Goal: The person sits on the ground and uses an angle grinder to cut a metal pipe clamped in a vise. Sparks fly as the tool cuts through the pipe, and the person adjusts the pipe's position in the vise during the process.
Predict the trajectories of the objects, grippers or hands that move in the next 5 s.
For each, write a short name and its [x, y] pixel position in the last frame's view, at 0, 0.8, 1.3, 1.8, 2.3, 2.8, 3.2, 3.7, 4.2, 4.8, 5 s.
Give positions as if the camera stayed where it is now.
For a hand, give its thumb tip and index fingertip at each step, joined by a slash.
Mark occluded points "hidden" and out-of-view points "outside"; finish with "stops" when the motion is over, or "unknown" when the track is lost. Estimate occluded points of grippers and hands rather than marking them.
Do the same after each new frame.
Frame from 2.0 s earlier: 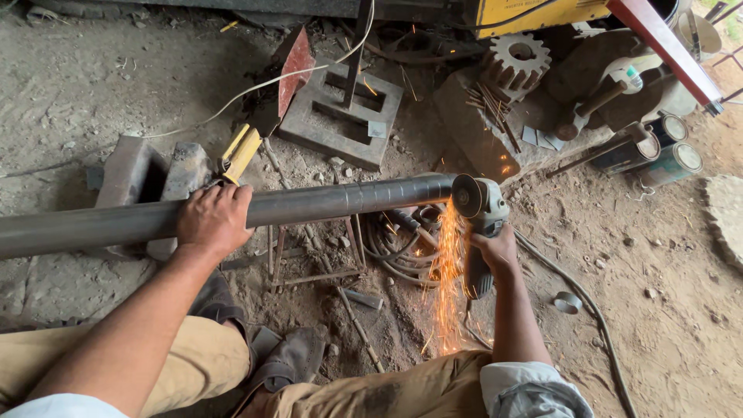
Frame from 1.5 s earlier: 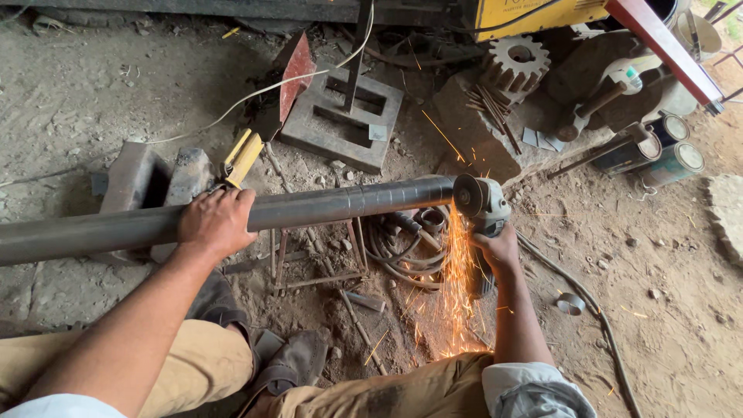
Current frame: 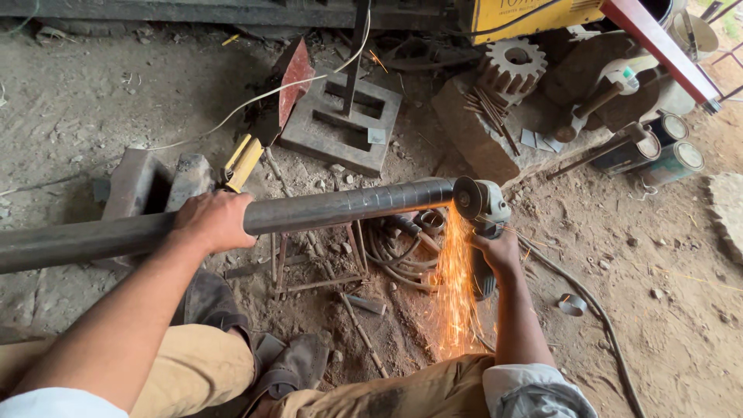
right hand: [472, 239]/[477, 228] [473, 237]/[480, 227] [474, 239]/[485, 229] [474, 236]/[486, 224] [475, 236]/[482, 226] [473, 236]/[485, 222] [474, 236]/[482, 226] [473, 237]/[481, 227] [475, 232]/[489, 214] [480, 232]/[486, 222] [478, 235]/[487, 225]

